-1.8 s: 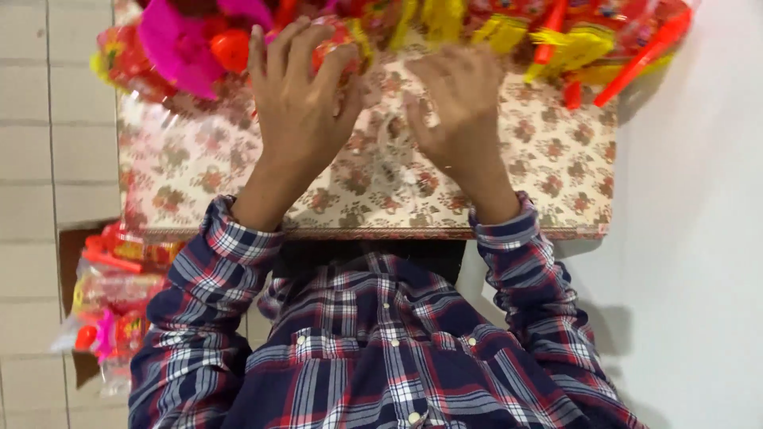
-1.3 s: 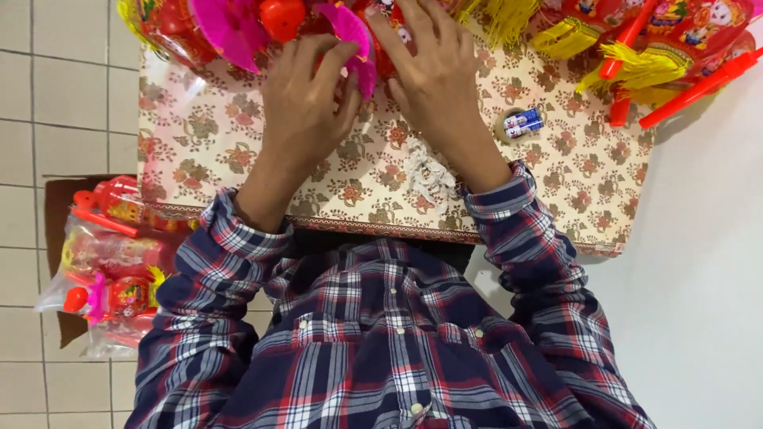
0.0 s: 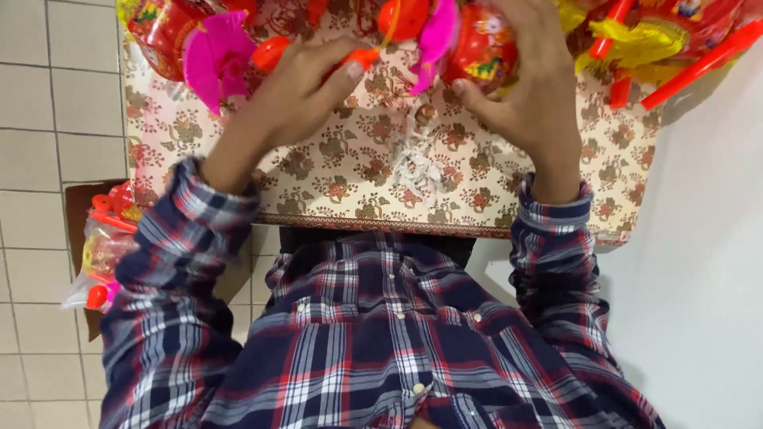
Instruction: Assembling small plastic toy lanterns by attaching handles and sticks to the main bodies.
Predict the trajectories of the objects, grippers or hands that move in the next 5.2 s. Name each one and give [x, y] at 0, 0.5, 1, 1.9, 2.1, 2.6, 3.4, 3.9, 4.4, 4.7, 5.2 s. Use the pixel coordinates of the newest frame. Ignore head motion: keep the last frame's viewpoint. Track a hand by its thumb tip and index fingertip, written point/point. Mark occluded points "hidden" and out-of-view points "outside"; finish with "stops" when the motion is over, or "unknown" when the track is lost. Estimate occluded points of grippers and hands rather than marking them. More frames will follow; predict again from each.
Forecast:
red toy lantern with pink top: [475, 45] [451, 61] [469, 44] stops
orange handle tube: [353, 61] [375, 83] [369, 100] [383, 88] [376, 94] [380, 86] [380, 88] [386, 89] [384, 89] [382, 98] [378, 104]
orange handle cap: [371, 55] [404, 72] [401, 95] [422, 87] [417, 96] [427, 85] [427, 87] [429, 86] [425, 90] [424, 93] [424, 102]
left hand: [358, 64]/[374, 58] [398, 95]/[392, 92] [391, 111]/[365, 103] [394, 91]/[386, 73] [388, 87]/[383, 70] [403, 106]/[375, 76] [398, 124]/[391, 67] [402, 108]/[383, 77] [402, 107]/[382, 78] [398, 116]/[390, 81] [400, 141]/[379, 94]
right hand: [449, 75]/outside [438, 95]/[452, 27] [443, 70]/[447, 50] [409, 84]/[421, 77] [396, 93]/[412, 84] [414, 107]/[424, 77] [410, 106]/[423, 78] [417, 104]/[423, 77] [413, 108]/[423, 81] [413, 109]/[422, 82] [410, 109]/[420, 92]

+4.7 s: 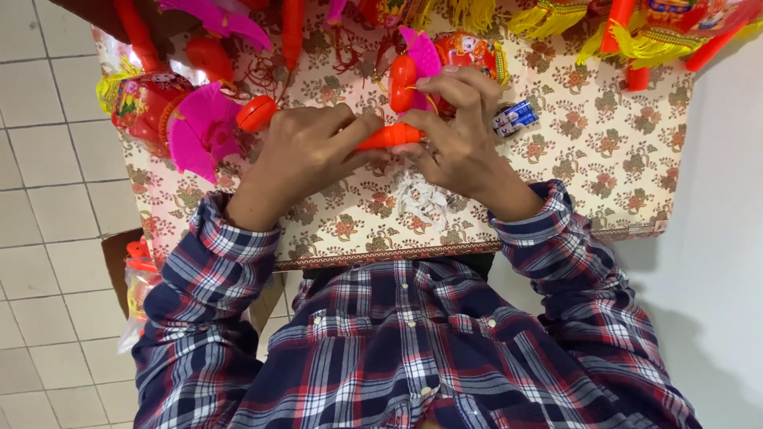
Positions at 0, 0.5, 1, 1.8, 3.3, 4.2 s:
orange handle tube: [367, 141] [364, 148] [365, 133] [364, 150] [390, 165] [339, 128]
orange handle cap: [409, 133] [410, 143] [413, 134] [405, 154] hidden [394, 158]
blue and white battery: [513, 114] [513, 114] [513, 114] [513, 114] [401, 172] hidden
blue and white battery: [517, 124] [517, 124] [517, 124] [517, 124] [419, 182] [352, 126]
left hand: [388, 153]/[373, 122] [393, 181]/[364, 134] [364, 154]/[369, 118] [374, 166]/[379, 142] [383, 193]/[399, 141] [357, 149]/[346, 119]
right hand: [399, 154]/[408, 114] [397, 153]/[407, 125] [407, 147]/[410, 120] [544, 95]/[559, 73] [413, 183]/[411, 162] [415, 154]/[397, 149]

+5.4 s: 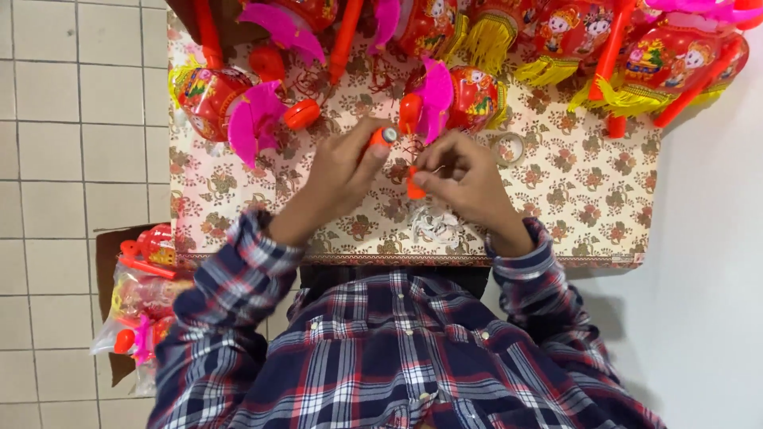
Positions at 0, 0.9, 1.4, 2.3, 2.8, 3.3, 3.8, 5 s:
orange handle tube: [379, 141] [395, 198] [404, 201] [412, 210] [418, 220] [406, 220] [407, 216] [412, 202]
orange handle cap: [415, 184] [416, 164] [427, 166] [431, 164] [433, 167] [425, 177] stops
left hand: [382, 145]/[396, 134] [386, 193]/[408, 174] [401, 195]/[419, 187] [410, 205]/[418, 186] [411, 204]/[434, 199] [434, 237]/[430, 218] [425, 231]/[404, 201] [413, 216]/[410, 190]
right hand: [414, 181]/[429, 166] [430, 159]/[450, 162] [422, 172]/[445, 147] [427, 168]/[457, 140] [429, 171]/[454, 139] [421, 180]/[444, 146] [424, 184]/[449, 145] [427, 181]/[455, 161]

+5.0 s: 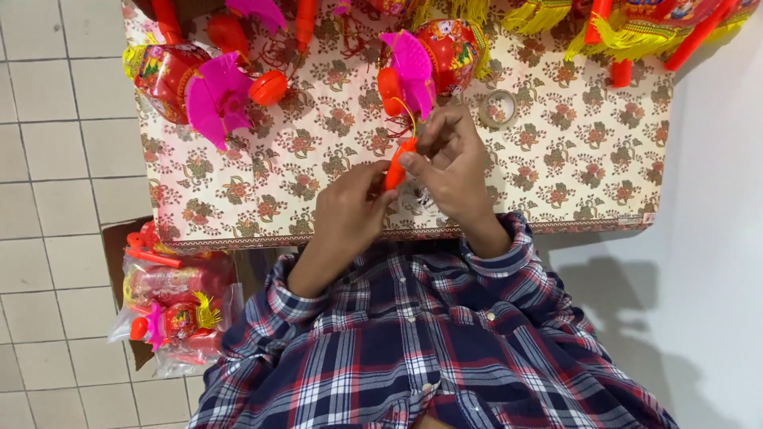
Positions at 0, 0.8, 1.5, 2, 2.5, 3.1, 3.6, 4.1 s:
red toy lantern with pink top: [442, 58] [439, 72] [431, 95] [436, 104] [458, 101] [437, 92] [435, 83] [439, 70]
orange handle tube: [392, 178] [339, 161] [327, 154] [325, 153] [330, 154] [332, 153] [330, 151] [350, 167]
orange handle cap: [407, 148] [339, 116] [327, 113] [323, 111] [330, 114] [332, 113] [328, 115] [351, 123]
left hand: [397, 192]/[391, 165] [330, 156]/[340, 131] [319, 148]/[342, 134] [316, 145]/[341, 135] [315, 142]/[346, 136] [325, 145]/[348, 135] [322, 140]/[348, 141] [348, 150]/[365, 143]
right hand: [403, 154]/[433, 130] [435, 109]/[460, 25] [419, 134]/[457, 70] [474, 72]/[456, 75] [496, 60]/[450, 64] [466, 78]/[463, 62] [435, 106]/[453, 68] [440, 90]/[450, 65]

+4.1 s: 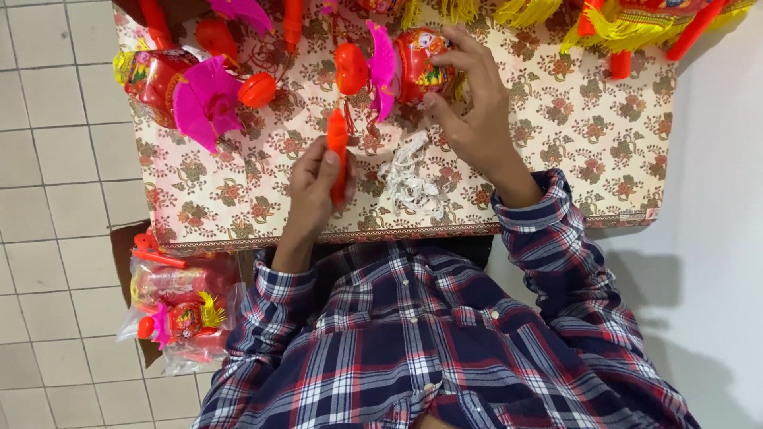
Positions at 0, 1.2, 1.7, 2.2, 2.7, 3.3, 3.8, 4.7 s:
orange handle tube: [337, 167] [372, 184] [371, 183] [376, 184] [372, 178] [376, 182] stops
orange handle cap: [337, 123] [377, 150] [378, 147] [379, 141] [376, 133] stops
left hand: [334, 150]/[353, 143] [383, 181]/[390, 176] [380, 178]/[391, 162] [364, 166]/[378, 152] [378, 174]/[378, 151] [390, 187]/[383, 154] [388, 196]/[385, 163] [388, 189]/[373, 147]
right hand: [425, 87]/[434, 61] [362, 163]/[380, 147] [368, 158]/[380, 150] [374, 150]/[376, 148] [369, 130]/[371, 136] [368, 132]/[368, 143] stops

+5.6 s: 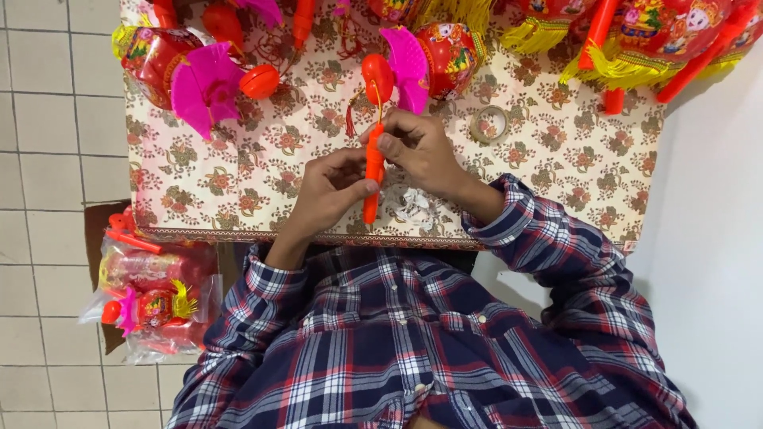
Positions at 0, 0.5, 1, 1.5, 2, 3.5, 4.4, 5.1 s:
orange handle tube: [372, 186] [369, 183] [365, 185] [371, 184] [364, 185] [399, 171] [426, 141] [333, 129]
orange handle cap: [377, 137] [376, 140] [376, 139] [375, 138] [383, 127] [362, 152] stops
blue and white battery: hidden hidden hidden hidden [379, 149] [509, 125] [499, 120] [499, 120]
left hand: [384, 187]/[383, 158] [378, 182]/[377, 148] [358, 161]/[382, 158] [382, 185]/[371, 166] [362, 164]/[381, 151] [407, 175]/[414, 161] [428, 168]/[450, 160] [356, 128]/[336, 130]
right hand: [372, 130]/[367, 143] [374, 139]/[370, 143] [373, 136]/[368, 150] [371, 135]/[363, 142] [392, 117]/[369, 125] [527, 120]/[527, 111] [456, 176]/[441, 170] [525, 127]/[538, 113]

